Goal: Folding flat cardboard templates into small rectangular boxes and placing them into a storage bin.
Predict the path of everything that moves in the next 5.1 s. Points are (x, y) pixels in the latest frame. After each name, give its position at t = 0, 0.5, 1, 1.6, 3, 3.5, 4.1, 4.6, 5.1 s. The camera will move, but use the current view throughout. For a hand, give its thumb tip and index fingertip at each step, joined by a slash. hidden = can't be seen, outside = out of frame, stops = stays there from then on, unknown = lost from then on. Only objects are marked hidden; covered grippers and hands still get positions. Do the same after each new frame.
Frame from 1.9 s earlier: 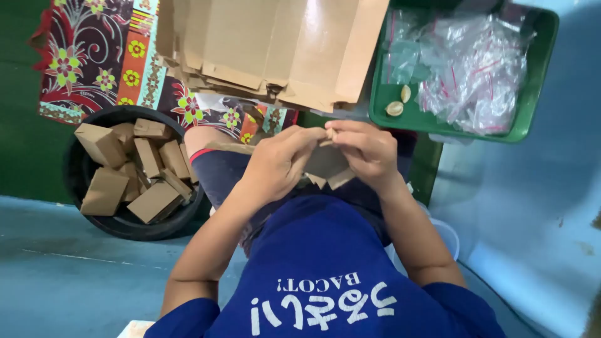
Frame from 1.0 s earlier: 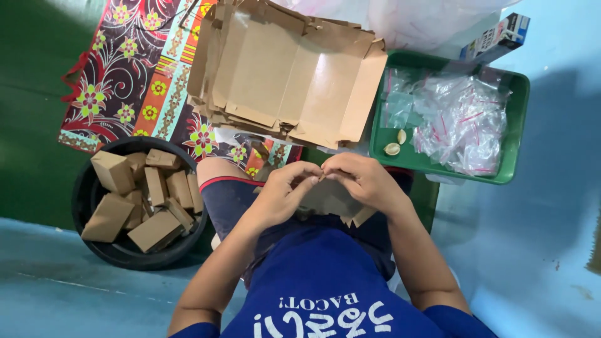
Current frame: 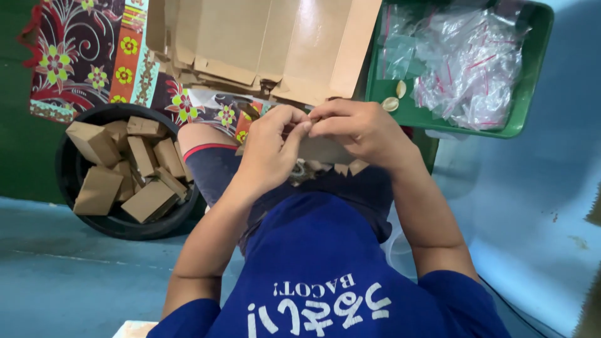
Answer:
brown cardboard box with vent holes: (324, 152) (329, 153) (335, 155) (335, 116) (318, 132) (315, 129) (275, 146) (270, 36) (260, 31)
left hand: (308, 121)/(307, 128) (310, 119)/(310, 124) (314, 123)/(311, 125) (311, 118)/(309, 122) (313, 110)/(331, 102) (303, 104)/(314, 101) (191, 62)/(199, 66) outside (284, 82)/(262, 36)
right hand: (316, 127)/(312, 134) (319, 127)/(315, 128) (320, 124)/(322, 126) (311, 128)/(321, 120) (334, 107)/(337, 101) (337, 105)/(332, 105) (349, 152)/(351, 140) (378, 54)/(394, 30) (322, 152)/(320, 152)

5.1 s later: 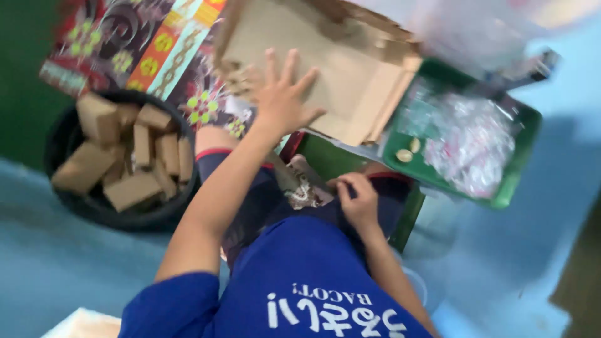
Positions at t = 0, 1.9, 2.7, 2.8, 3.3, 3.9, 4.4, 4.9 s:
brown cardboard box with vent holes: (315, 66) (327, 62) stops
brown cardboard box: (99, 118) (74, 110) (71, 110) (73, 111) (74, 170) (262, 219) (279, 217) (278, 214)
left hand: (326, 112)/(317, 70) (108, 121)/(105, 111) (99, 134)/(75, 133) (101, 136)/(79, 133) (103, 179)/(94, 158) (298, 210)/(307, 208) (249, 168)/(263, 154) (247, 158)/(263, 140)
right hand: (341, 181)/(339, 181) (395, 200)/(404, 188) (386, 186)/(397, 176) (378, 186)/(390, 174) (260, 182)/(253, 170) (292, 199)/(288, 174) (327, 190)/(318, 181) (329, 187)/(324, 180)

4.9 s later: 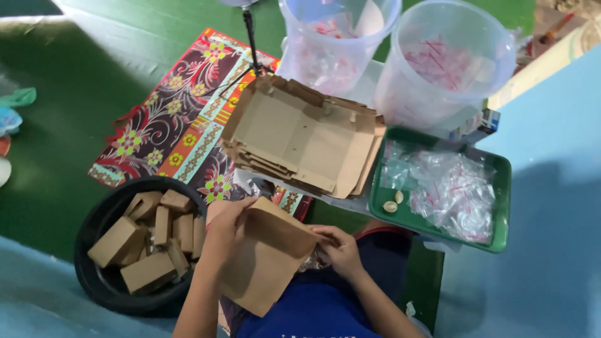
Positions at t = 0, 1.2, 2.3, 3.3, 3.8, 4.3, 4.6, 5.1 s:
brown cardboard box: (263, 255) (286, 264) (281, 262) (295, 237) (298, 252) (302, 247) (311, 233) (307, 211)
left hand: (242, 214)/(256, 199) (285, 266)/(274, 257) (269, 282)/(265, 253) (273, 231)/(283, 224) (291, 236)/(301, 228) (299, 229)/(309, 224) (277, 216)/(285, 204) (311, 207)/(304, 193)
right hand: (317, 237)/(312, 231) (309, 257)/(322, 249) (322, 241)/(313, 238) (304, 253)/(317, 220) (311, 242)/(302, 228) (323, 225)/(315, 221) (354, 210)/(348, 206) (309, 221)/(320, 199)

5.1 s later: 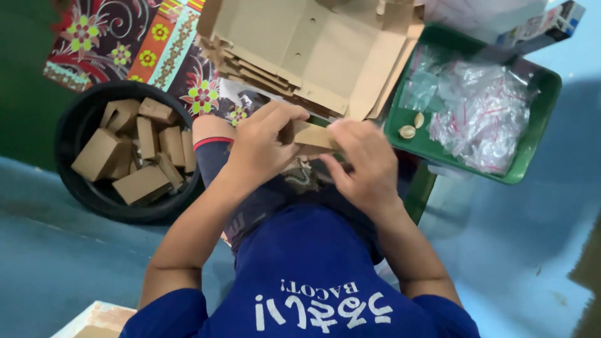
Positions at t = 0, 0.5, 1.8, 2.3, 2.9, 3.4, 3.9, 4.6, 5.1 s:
brown cardboard box: (312, 141) (303, 162) (320, 176) (321, 186) (318, 191) (309, 180) (281, 172) (276, 144) (302, 19)
left hand: (317, 135)/(309, 118) (313, 139)/(315, 128) (307, 167)/(309, 163) (308, 186)/(311, 179) (294, 183)/(300, 176) (277, 154)/(278, 140) (243, 136)/(250, 134) (169, 90)/(171, 99) (286, 53)/(274, 31)
right hand: (315, 153)/(330, 127) (328, 135)/(327, 125) (320, 187)/(319, 140) (313, 195)/(324, 173) (322, 179)/(326, 180) (331, 169)/(331, 161) (350, 174)/(340, 161) (353, 173)/(374, 129) (361, 106)/(387, 87)

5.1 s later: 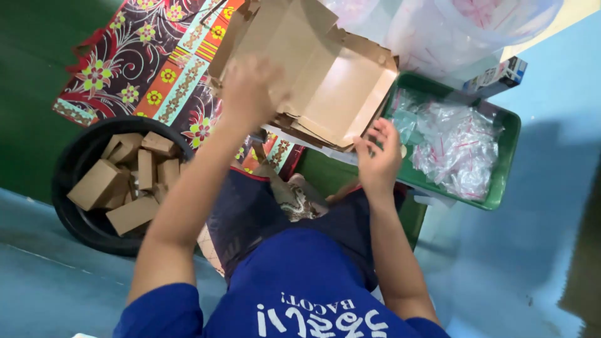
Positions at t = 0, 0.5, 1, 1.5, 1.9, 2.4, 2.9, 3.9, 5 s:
brown cardboard box: (305, 66) (319, 70) stops
brown cardboard box: (131, 215) (131, 215) (131, 215) (131, 215) (131, 215) (116, 185) (200, 162) (303, 201) (336, 130)
left hand: (292, 92)/(281, 74) (235, 184)/(221, 170) (194, 205)/(186, 205) (180, 203)/(180, 195) (173, 213)/(174, 209) (99, 205)/(85, 201) (231, 251)/(235, 240) (300, 147)/(311, 146) (312, 105)/(315, 72)
right hand: (358, 137)/(380, 121) (296, 223)/(290, 212) (287, 215)/(284, 200) (294, 209)/(289, 199) (295, 210)/(291, 201) (274, 196)/(271, 186) (238, 122)/(201, 149) (326, 166)/(320, 150) (413, 111)/(392, 115)

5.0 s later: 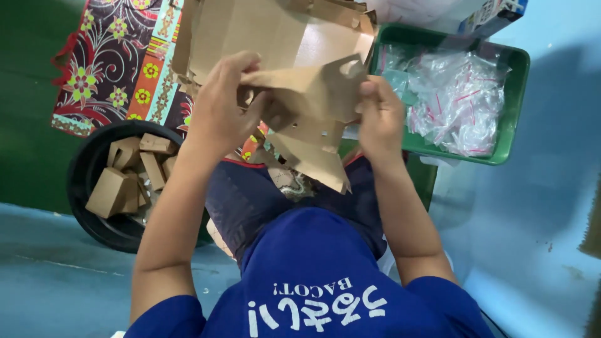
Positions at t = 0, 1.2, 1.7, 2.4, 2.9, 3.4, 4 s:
brown cardboard box: (302, 113) (331, 112) (329, 138) (331, 142) (306, 150) (313, 140) (314, 130)
left hand: (263, 96)/(255, 61) (301, 106)/(310, 95) (319, 123)/(327, 121) (284, 98)/(293, 98) (319, 112)/(323, 98) (311, 112)/(322, 94) (314, 105)/(330, 109)
right hand: (369, 85)/(354, 89) (365, 119)/(415, 83) (360, 111)/(352, 110) (397, 115)/(398, 116) (344, 120)/(334, 113) (358, 96)/(350, 94) (342, 130)/(354, 93)

